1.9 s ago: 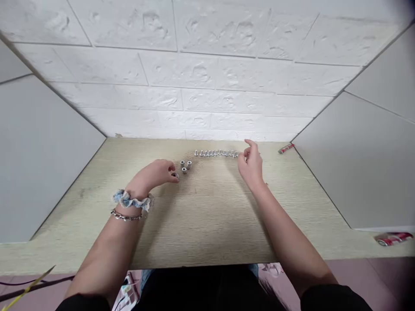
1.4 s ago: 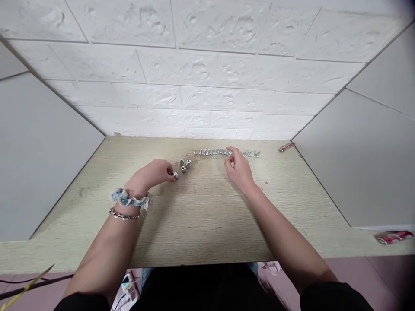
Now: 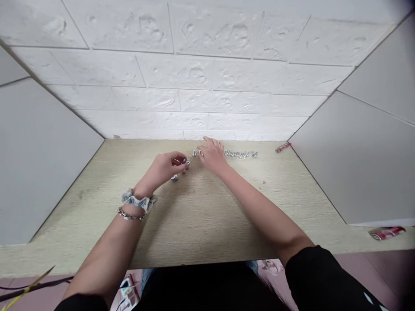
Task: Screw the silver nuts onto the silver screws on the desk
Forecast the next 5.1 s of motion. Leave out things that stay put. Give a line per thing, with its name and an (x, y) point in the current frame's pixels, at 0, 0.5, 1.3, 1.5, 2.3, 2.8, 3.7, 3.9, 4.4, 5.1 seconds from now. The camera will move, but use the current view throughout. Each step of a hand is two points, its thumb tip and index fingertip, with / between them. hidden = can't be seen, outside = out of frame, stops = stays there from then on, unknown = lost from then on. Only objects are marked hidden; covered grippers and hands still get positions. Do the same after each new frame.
silver screw: (195, 154) (192, 155) (207, 170) stops
silver nut: (184, 162) (186, 157) hidden hidden hidden hidden (204, 170) (204, 170) (204, 172) (205, 174)
flat silver washer: hidden (185, 161) (204, 168) (205, 171) stops
left hand: (188, 166)/(187, 161) (188, 157)/(186, 153) (206, 169)/(208, 167) (207, 173)/(208, 172) (208, 179)/(209, 179) (213, 199)/(217, 197) (203, 169)/(206, 167) (204, 170)/(206, 168) (205, 178)/(204, 183) (206, 182)/(200, 186)
right hand: (200, 153)/(198, 149) (191, 155)/(192, 156) (208, 172)/(208, 158) (208, 174)/(203, 163) (208, 172)/(207, 174) (209, 170)/(209, 177) (206, 175)/(204, 171) (207, 174)/(205, 171) (209, 174)/(208, 172) (208, 174)/(209, 174)

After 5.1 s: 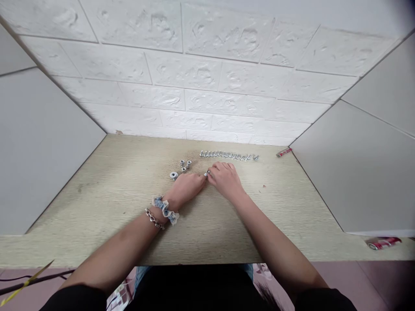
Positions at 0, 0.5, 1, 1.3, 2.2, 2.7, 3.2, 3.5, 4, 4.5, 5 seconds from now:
left hand: (206, 182)/(200, 186) (206, 179)/(202, 181) (210, 178)/(212, 177) (208, 178)/(210, 179) stops
right hand: (209, 174)/(210, 174) (209, 176)/(208, 171) (210, 175)/(206, 174) (208, 175)/(206, 174) (210, 174)/(210, 180) (210, 177)/(206, 174) (206, 176)/(206, 169) (215, 167)/(219, 183) (208, 175)/(209, 176) (210, 175)/(219, 184) (213, 177)/(209, 180)

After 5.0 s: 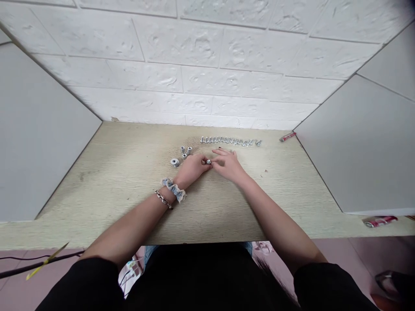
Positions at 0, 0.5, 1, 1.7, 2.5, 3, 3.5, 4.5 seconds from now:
left hand: (211, 165)/(209, 165) (211, 165)/(209, 164) (210, 165)/(210, 164) (211, 165)/(208, 165) (210, 158)/(208, 156) stops
right hand: (213, 163)/(209, 166) (215, 163)/(210, 166) (211, 164)/(205, 160) (213, 160)/(219, 171) (215, 166)/(205, 163) (208, 168)/(206, 161) (210, 165)/(208, 162) (211, 164)/(208, 165)

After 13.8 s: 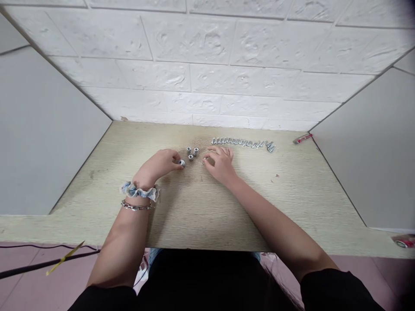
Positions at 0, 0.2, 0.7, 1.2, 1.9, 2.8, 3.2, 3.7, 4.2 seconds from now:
flat silver washer: (182, 162) (182, 162) (182, 161) (181, 155) hidden (205, 159) (204, 162) stops
left hand: (182, 167)/(180, 165) (182, 167)/(180, 165) (184, 164)/(180, 165) (184, 158)/(182, 160) (209, 160)/(210, 155) (206, 162)/(206, 165) (204, 164)/(202, 170) (200, 162)/(198, 166) (191, 161)/(188, 159)
right hand: (204, 160)/(204, 161) (204, 160)/(204, 161) (204, 159)/(203, 160) (205, 156)/(203, 159) (208, 155)/(206, 161) (207, 156)/(206, 163) (207, 159)/(206, 164) (212, 153)/(211, 159) (213, 151)/(213, 158)

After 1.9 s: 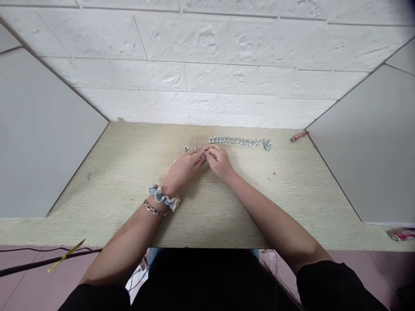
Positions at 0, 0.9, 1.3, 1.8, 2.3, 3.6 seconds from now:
left hand: (206, 159)/(208, 154) (203, 161)/(204, 164) (201, 163)/(200, 169) (197, 161)/(196, 165) (188, 161)/(185, 159) (202, 160)/(202, 163)

